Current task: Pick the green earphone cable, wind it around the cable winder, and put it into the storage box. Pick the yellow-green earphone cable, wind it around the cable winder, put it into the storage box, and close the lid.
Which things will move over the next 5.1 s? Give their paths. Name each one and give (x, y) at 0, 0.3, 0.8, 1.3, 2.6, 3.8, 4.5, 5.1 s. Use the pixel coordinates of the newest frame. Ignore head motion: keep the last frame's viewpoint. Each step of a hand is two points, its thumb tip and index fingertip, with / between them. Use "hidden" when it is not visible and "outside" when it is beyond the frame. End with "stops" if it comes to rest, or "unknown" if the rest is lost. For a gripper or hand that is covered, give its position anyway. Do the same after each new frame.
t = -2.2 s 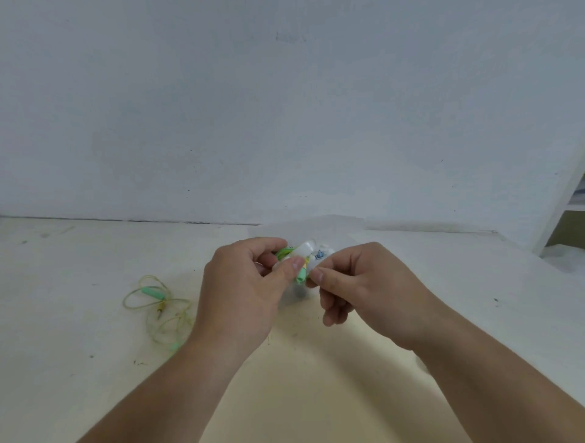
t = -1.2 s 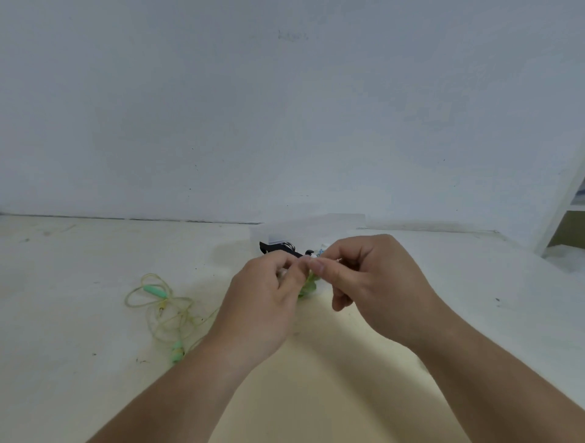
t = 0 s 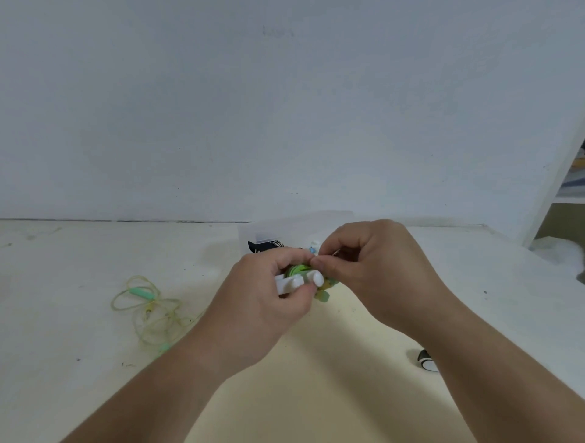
green earphones on white winder: (303, 278) (316, 290) (294, 270) (289, 258) (292, 265) (318, 223) (292, 243) (292, 243)
yellow-green earphone cable: (155, 315) (155, 315) (155, 315) (155, 315) (155, 315) (155, 315) (155, 315) (208, 348)
left hand: (316, 277)/(329, 275) (320, 293)/(337, 288) (312, 264)/(313, 258) (292, 256)/(292, 247) (286, 269)/(289, 253) (261, 268)/(257, 205) (188, 246)/(204, 212) (211, 311)/(221, 302)
right hand: (312, 257)/(319, 270) (310, 261)/(316, 274) (310, 249)/(302, 255) (294, 255)/(284, 255) (300, 262)/(303, 245) (321, 226)/(330, 243) (310, 242)/(298, 252) (247, 348)/(230, 309)

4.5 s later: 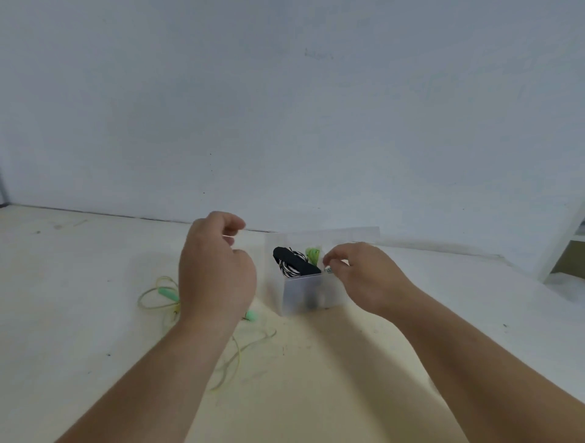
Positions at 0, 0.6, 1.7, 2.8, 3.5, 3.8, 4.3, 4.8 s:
yellow-green earphone cable: (170, 306) (236, 356) (319, 332) (312, 274) (331, 264) (350, 244) (371, 328) (369, 337)
left hand: (225, 254)/(243, 222) (237, 318)/(247, 311) (331, 281)/(331, 272) (230, 222)/(243, 230) (249, 237)/(241, 262) (264, 242)/(277, 257) (275, 301)/(295, 262) outside/(477, 413)
right hand: (338, 260)/(324, 268) (275, 360)/(260, 319) (332, 280)/(325, 297) (358, 301)/(370, 310) (431, 240)/(426, 252) (447, 240)/(445, 250) (418, 252)/(417, 265) (430, 310)/(440, 329)

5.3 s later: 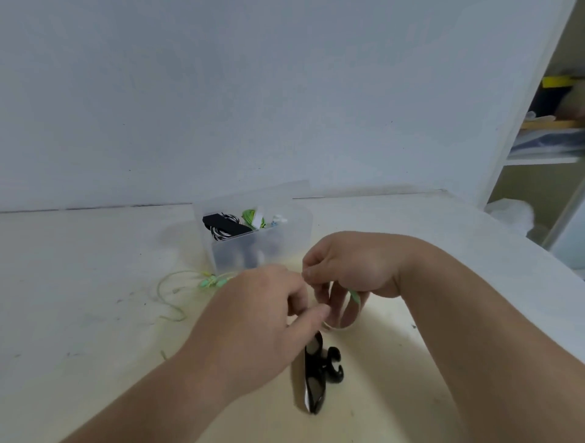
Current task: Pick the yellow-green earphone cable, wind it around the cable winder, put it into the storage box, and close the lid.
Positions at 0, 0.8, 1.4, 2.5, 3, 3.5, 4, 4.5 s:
yellow-green earphone cable: (218, 283) (271, 303) (322, 267) (290, 286) (302, 280) (308, 280) (300, 301) (295, 308)
black cable winder: (318, 371) (248, 237) (274, 253) (239, 240) (259, 250) (271, 246) (249, 220) (231, 215)
left hand: (337, 306)/(301, 312) (261, 232)/(244, 219) (293, 257)/(276, 239) (252, 238)/(249, 226) (266, 258)/(268, 239) (266, 255)/(274, 233) (237, 226)/(244, 207) (234, 224)/(227, 203)
right hand: (307, 276)/(316, 292) (270, 257)/(279, 270) (367, 152)/(358, 166) (246, 253)/(247, 261) (295, 191)/(298, 216) (300, 189)/(304, 215) (263, 234)/(269, 267) (255, 245)/(257, 277)

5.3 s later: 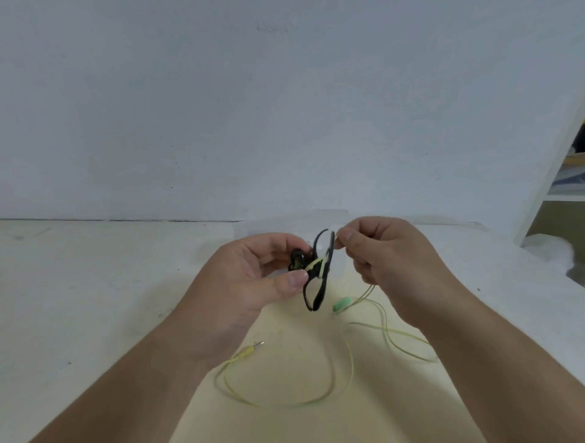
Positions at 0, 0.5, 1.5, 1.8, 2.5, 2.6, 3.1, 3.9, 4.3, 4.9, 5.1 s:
yellow-green earphone cable: (351, 322) (348, 346) (348, 333) (351, 318) (352, 346) (354, 342) (366, 301) (295, 286) (324, 264) (324, 288) (333, 297)
black cable winder: (316, 269) (291, 249) (293, 253) (308, 274) (280, 243) (279, 244) (308, 282) (271, 241) (300, 273) (312, 292) (320, 297)
left hand: (314, 284)/(314, 253) (288, 256)/(284, 237) (290, 264)/(287, 246) (302, 283)/(305, 263) (275, 252)/(275, 237) (271, 254)/(272, 240) (300, 288)/(308, 270) (265, 250)/(264, 237) (293, 282)/(298, 264) (310, 301)/(314, 280) (312, 310)/(320, 288)
right hand: (342, 233)/(337, 253) (294, 292)/(296, 324) (317, 285)/(333, 313) (346, 239)/(343, 260) (292, 292)/(289, 324) (296, 287)/(297, 319) (325, 253)/(332, 272) (289, 293)/(284, 317) (321, 253)/(321, 271) (322, 264)/(325, 261) (330, 255)/(334, 259)

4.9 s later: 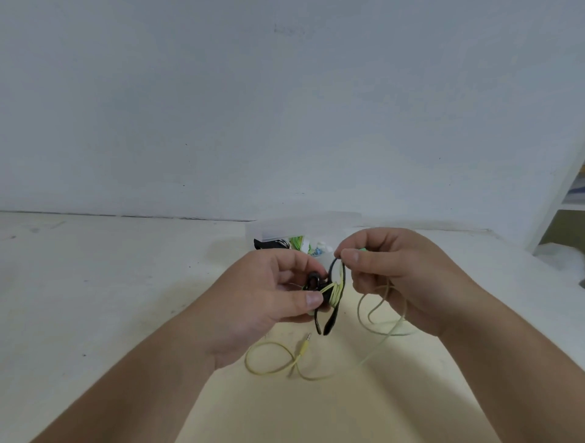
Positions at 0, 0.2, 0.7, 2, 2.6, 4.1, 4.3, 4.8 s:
yellow-green earphone cable: (339, 290) (348, 300) (304, 254) (330, 288) (307, 260) (323, 276) (320, 273) (317, 291)
black cable winder: (327, 294) (335, 299) (295, 236) (325, 288) (302, 248) (304, 262) (308, 268) (310, 287)
left hand: (325, 303)/(329, 282) (327, 312)/(336, 290) (293, 247)/(293, 229) (319, 294)/(324, 278) (300, 255)/(296, 243) (300, 272)/(303, 255) (300, 278)/(306, 261) (303, 290)/(312, 279)
right hand: (337, 266)/(340, 264) (346, 257)/(350, 261) (310, 273)/(305, 303) (345, 246)/(345, 257) (308, 295)/(308, 316) (329, 276)/(349, 293) (367, 265)/(371, 279) (350, 250)/(343, 260)

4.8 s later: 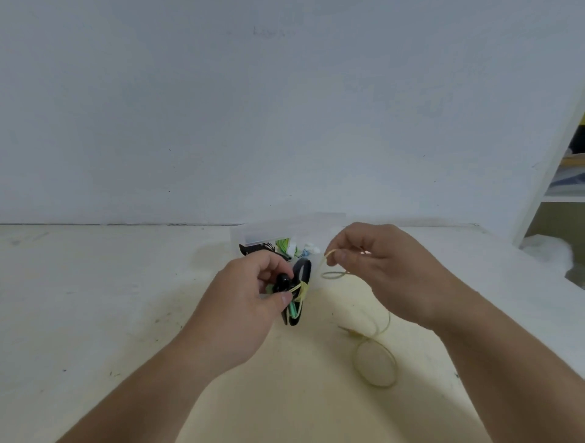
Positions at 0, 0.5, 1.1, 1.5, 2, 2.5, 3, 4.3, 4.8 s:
yellow-green earphone cable: (301, 294) (314, 276) (224, 236) (212, 233) (279, 247) (279, 249) (287, 259) (293, 265) (313, 290)
black cable winder: (294, 290) (308, 269) (213, 227) (203, 224) (273, 238) (273, 241) (280, 252) (287, 257) (308, 284)
left hand: (288, 293)/(296, 282) (301, 281)/(306, 260) (211, 230)/(209, 223) (200, 228)/(197, 221) (265, 245)/(265, 233) (267, 244)/(264, 235) (278, 260)/(276, 244) (280, 267)/(281, 251) (306, 292)/(312, 271)
right hand: (333, 251)/(325, 262) (311, 274)/(305, 299) (348, 258)/(353, 268) (370, 240)/(378, 274) (287, 300)/(268, 284) (291, 288)/(283, 318) (287, 295)/(280, 322) (290, 302)/(296, 338) (334, 242)/(337, 260)

